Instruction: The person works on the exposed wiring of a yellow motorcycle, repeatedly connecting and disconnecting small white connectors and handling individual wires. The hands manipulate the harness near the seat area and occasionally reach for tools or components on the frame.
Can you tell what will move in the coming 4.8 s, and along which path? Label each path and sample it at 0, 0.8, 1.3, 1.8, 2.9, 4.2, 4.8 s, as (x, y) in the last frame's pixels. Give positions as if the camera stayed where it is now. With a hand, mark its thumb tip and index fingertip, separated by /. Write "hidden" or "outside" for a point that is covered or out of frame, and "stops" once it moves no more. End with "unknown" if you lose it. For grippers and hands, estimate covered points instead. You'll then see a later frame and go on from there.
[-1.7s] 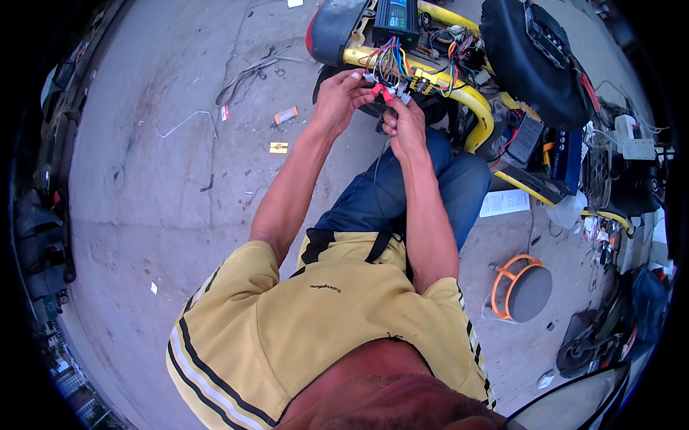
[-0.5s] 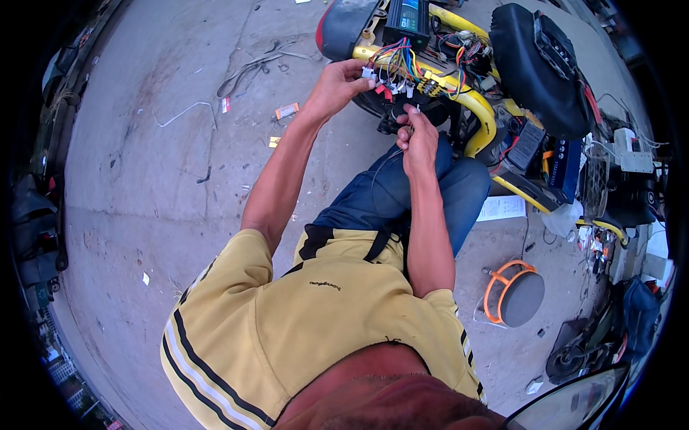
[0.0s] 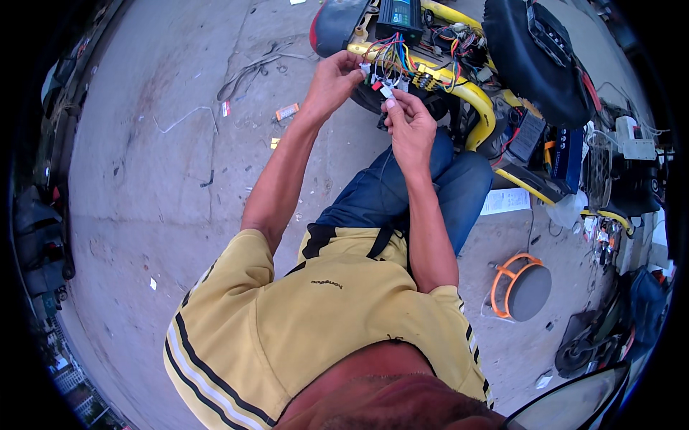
white plug on thin black cable: (388, 94) (383, 86) (383, 83) stops
left hand: (362, 73)/(365, 62) (368, 72)/(376, 64) (370, 72)/(380, 66) (372, 68)/(371, 68) (364, 70)/(362, 66) (369, 70)/(367, 68) (371, 68)/(369, 65)
right hand: (389, 101)/(389, 92) (385, 95)/(390, 90) (388, 91)/(385, 88) (384, 95)/(391, 87) (377, 90)/(380, 83) stops

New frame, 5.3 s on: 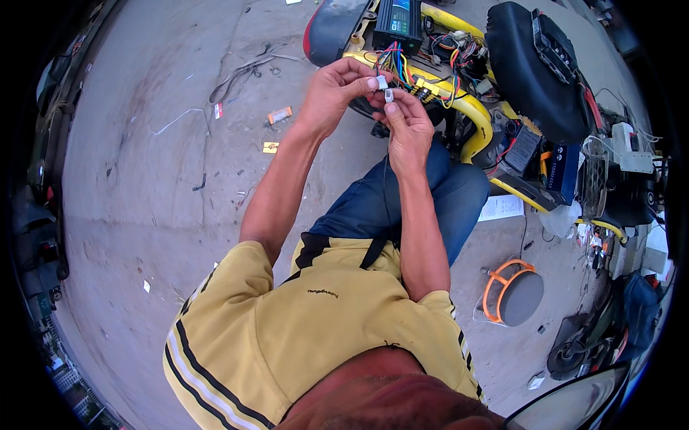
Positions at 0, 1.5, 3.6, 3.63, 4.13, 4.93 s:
white plug on thin black cable: (389, 96) (384, 95) (372, 91) (372, 91) (377, 99) (379, 99)
left hand: (376, 81)/(374, 76) (370, 82)/(370, 77) (366, 86)/(366, 80) (367, 87)/(366, 81) (367, 83)/(356, 68) (364, 96)/(362, 87)
right hand: (388, 102)/(387, 90) (385, 103)/(390, 93) (371, 97)/(376, 86) (371, 97)/(377, 85) (375, 118)/(387, 99) (396, 111)/(396, 103)

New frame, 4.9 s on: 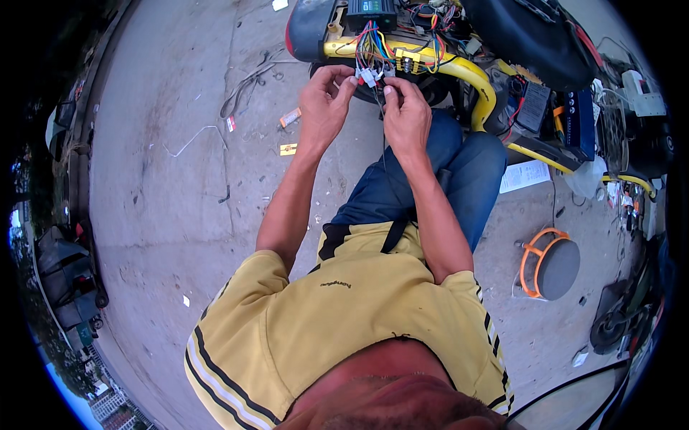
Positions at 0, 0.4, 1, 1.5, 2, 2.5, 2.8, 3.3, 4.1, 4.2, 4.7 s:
left hand: (354, 81)/(351, 73) (376, 90)/(369, 74) (366, 82)/(366, 70) (366, 78)/(363, 68) (368, 77)/(365, 67) (367, 76)/(364, 70) (366, 76)/(363, 69) (365, 74)/(364, 69) (364, 75)/(363, 68) (364, 75)/(364, 68) (355, 74)/(356, 67)
right hand: (390, 89)/(389, 82) (389, 80)/(387, 77) (382, 74)/(379, 75) (379, 73)/(375, 74) (382, 71)/(379, 73) (382, 70)/(378, 74) (381, 69)/(380, 73) (382, 69)/(380, 73) (380, 71)/(380, 76) (380, 71)/(380, 76) (385, 71)/(386, 75)

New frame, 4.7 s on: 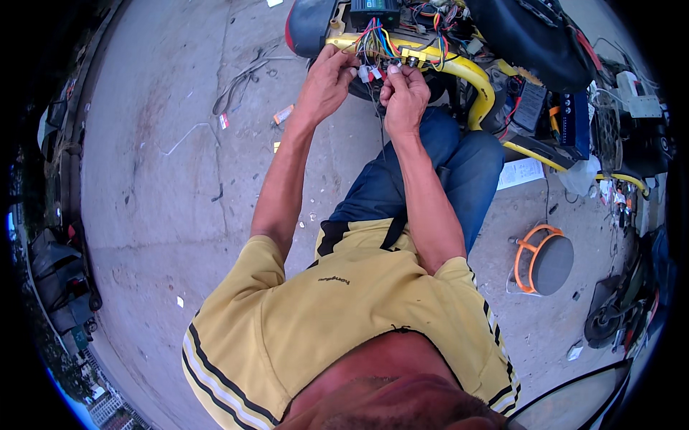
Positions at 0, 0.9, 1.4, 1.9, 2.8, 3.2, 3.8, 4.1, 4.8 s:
left hand: (356, 71)/(357, 64) (363, 72)/(362, 63) (374, 93)/(372, 92) (367, 92)/(370, 94) (366, 94)/(365, 94) (371, 94)/(372, 93) (374, 95)/(373, 97) (373, 94)/(374, 97) (370, 100)/(367, 95)
right hand: (386, 69)/(386, 73) (390, 68)/(389, 71) (387, 93)/(386, 91) (380, 93)/(376, 93) (382, 88)/(382, 91) (381, 87)/(382, 90) (383, 87)/(383, 90) (382, 87)/(381, 89) (382, 88)/(379, 85)

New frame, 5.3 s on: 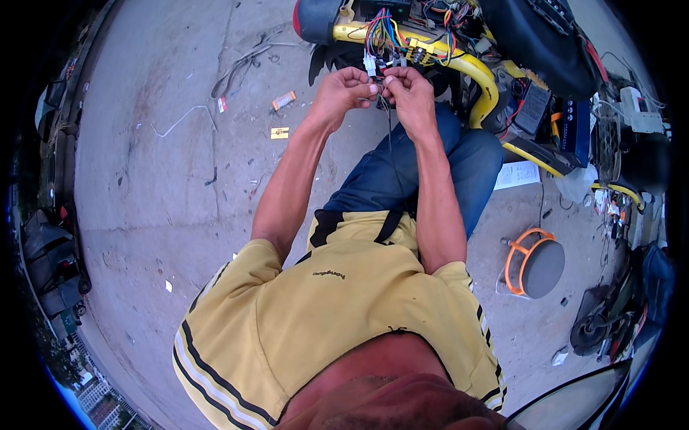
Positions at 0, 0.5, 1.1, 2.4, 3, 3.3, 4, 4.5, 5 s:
multicolored wire harness with white connectors: (383, 37) (383, 36) (382, 38) (382, 37) (380, 37) (381, 37) (374, 39) (373, 46) (374, 46)
left hand: (375, 88)/(368, 83) (377, 88)/(379, 83) (380, 90)/(381, 87) (373, 85)/(372, 84) (373, 85)/(370, 79) (361, 77)/(356, 69) (351, 35)/(347, 30) (349, 31)/(352, 31) (356, 31)/(350, 28)
right hand: (388, 78)/(384, 74) (387, 79)/(386, 77) (385, 79)/(382, 76) (387, 80)/(386, 79) (385, 81)/(383, 76) (390, 83)/(392, 76) (384, 25)/(384, 17) (366, 24)/(365, 21) (367, 21)/(371, 21)

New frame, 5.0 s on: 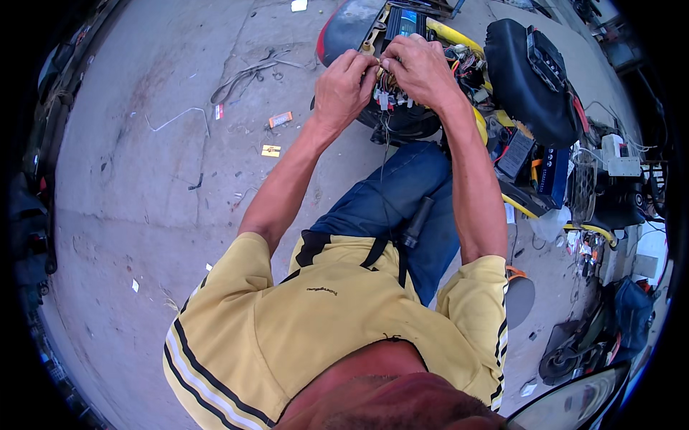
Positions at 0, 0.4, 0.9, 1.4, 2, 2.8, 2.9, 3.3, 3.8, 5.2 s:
left hand: (375, 67)/(370, 63) (368, 61)/(371, 72) (373, 68)/(370, 63) (366, 68)/(366, 74) (364, 70)/(364, 77) (361, 77)/(359, 71) (360, 87)/(359, 80) (364, 97)/(365, 91) (369, 91)/(364, 87) (376, 98)/(371, 84)
right hand: (387, 60)/(389, 59) (383, 59)/(385, 56) (384, 61)/(388, 59) (378, 63)/(380, 60) (375, 61)/(376, 60) (381, 52)/(377, 47) (395, 49)/(392, 41) (407, 123)/(405, 119) (400, 114)/(400, 111) (401, 100)/(398, 98)

